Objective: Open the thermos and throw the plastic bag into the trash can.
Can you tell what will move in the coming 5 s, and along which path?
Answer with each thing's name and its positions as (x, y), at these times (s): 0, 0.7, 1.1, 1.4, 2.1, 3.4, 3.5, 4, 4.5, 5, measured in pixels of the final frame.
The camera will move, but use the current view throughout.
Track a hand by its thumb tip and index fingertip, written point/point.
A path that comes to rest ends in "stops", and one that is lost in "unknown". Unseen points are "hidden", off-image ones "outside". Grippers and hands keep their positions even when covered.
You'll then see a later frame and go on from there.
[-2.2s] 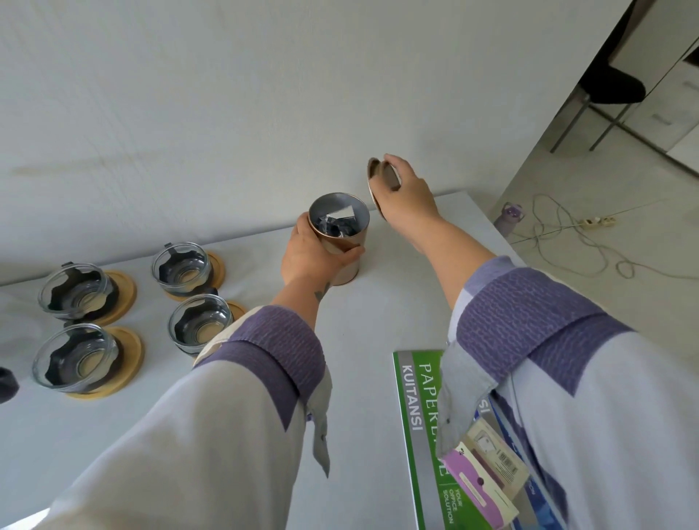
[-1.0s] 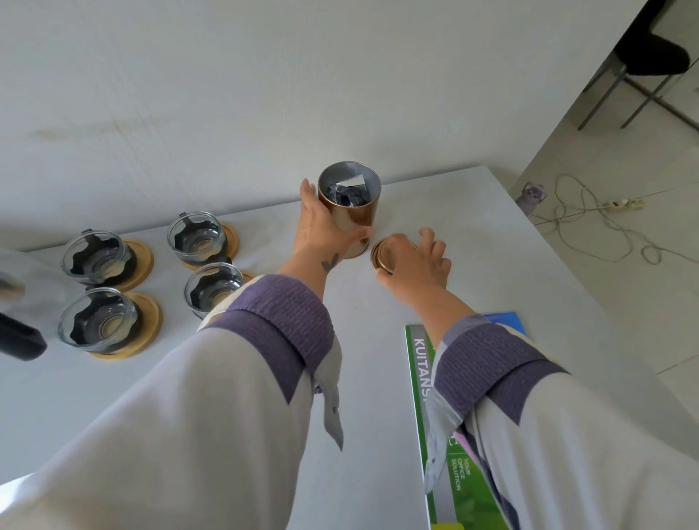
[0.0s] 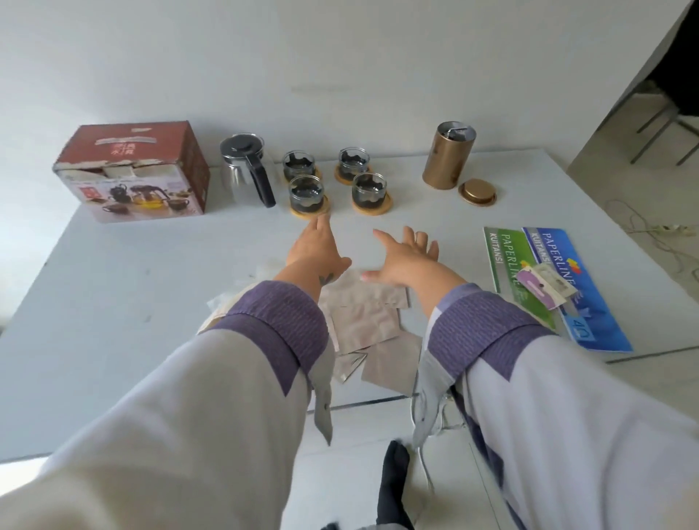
bunch of silver foil bags: (358, 322) (358, 322) (317, 319) (325, 315) (317, 313) (317, 313) (317, 313) (313, 312) (338, 291) (565, 295)
left hand: (348, 257)/(325, 210) (314, 376)/(274, 298) (317, 363)/(277, 292) (321, 354)/(281, 296) (305, 312)/(265, 276) (308, 321)/(269, 292) (310, 323)/(277, 295) (309, 320)/(286, 303) (331, 297)/(310, 278) (533, 298)/(507, 258)
right hand: (361, 274)/(377, 227) (343, 374)/(363, 293) (352, 371)/(364, 287) (358, 343)/(378, 291) (347, 300)/(362, 268) (327, 322)/(355, 289) (326, 321)/(351, 295) (325, 316)/(342, 302) (349, 300)/(368, 280) (578, 303)/(622, 282)

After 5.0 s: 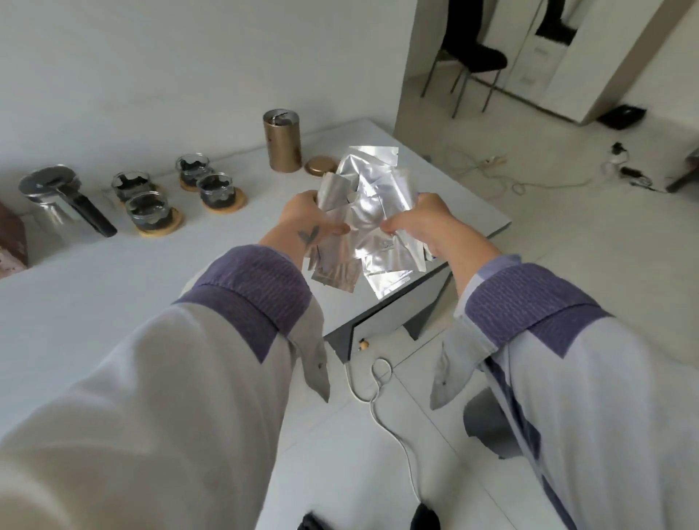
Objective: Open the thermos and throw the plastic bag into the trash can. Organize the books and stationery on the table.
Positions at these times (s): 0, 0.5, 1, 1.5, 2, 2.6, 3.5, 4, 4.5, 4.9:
bunch of silver foil bags: (366, 219) (590, 270) (607, 336) (585, 363) (564, 389) hidden hidden hidden hidden hidden
green Paperline receipt book: (370, 232) (370, 232) (370, 232) (370, 232) (370, 232) (370, 232) (370, 232) (371, 232) (377, 197) (411, 214)
small pink and white stationery packet: (389, 224) (389, 224) (389, 224) (389, 224) (389, 224) (389, 224) (383, 221) (386, 225) (395, 189) (415, 194)
left hand: (353, 231)/(332, 208) (550, 277)/(535, 262) (576, 344)/(570, 332) (541, 398)/(538, 362) (554, 344)/(557, 317) (484, 224)/(482, 199) (390, 247)/(355, 228) (392, 250)/(353, 244) (378, 202)/(362, 196) (406, 214)/(394, 213)
right hand: (380, 223)/(410, 199) (586, 286)/(602, 286) (607, 357)/(618, 362) (554, 414)/(570, 396) (593, 362)/(586, 340) (520, 221)/(511, 201) (383, 231)/(392, 217) (379, 234)/(395, 221) (403, 182)/(400, 179) (424, 190)/(419, 188)

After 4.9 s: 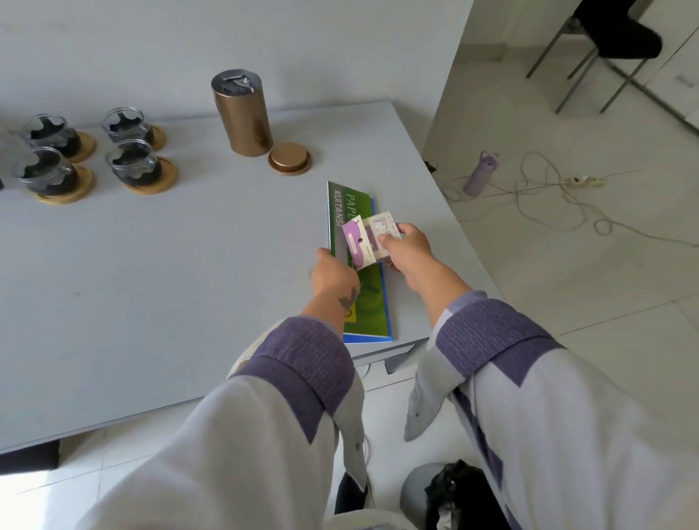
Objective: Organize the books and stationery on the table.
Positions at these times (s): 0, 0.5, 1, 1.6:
green Paperline receipt book: (360, 262) (362, 268) (368, 266) (367, 166)
blue Paperline receipt book: (367, 338) (367, 340) (380, 341) (376, 228)
small pink and white stationery packet: (371, 238) (361, 255) (360, 251) (361, 151)
left hand: (344, 264)/(334, 256) (337, 263)/(333, 269) (349, 265)/(349, 268) (353, 162)/(351, 164)
right hand: (384, 237)/(386, 229) (384, 262)/(388, 260) (384, 258)/(382, 256) (381, 163)/(381, 163)

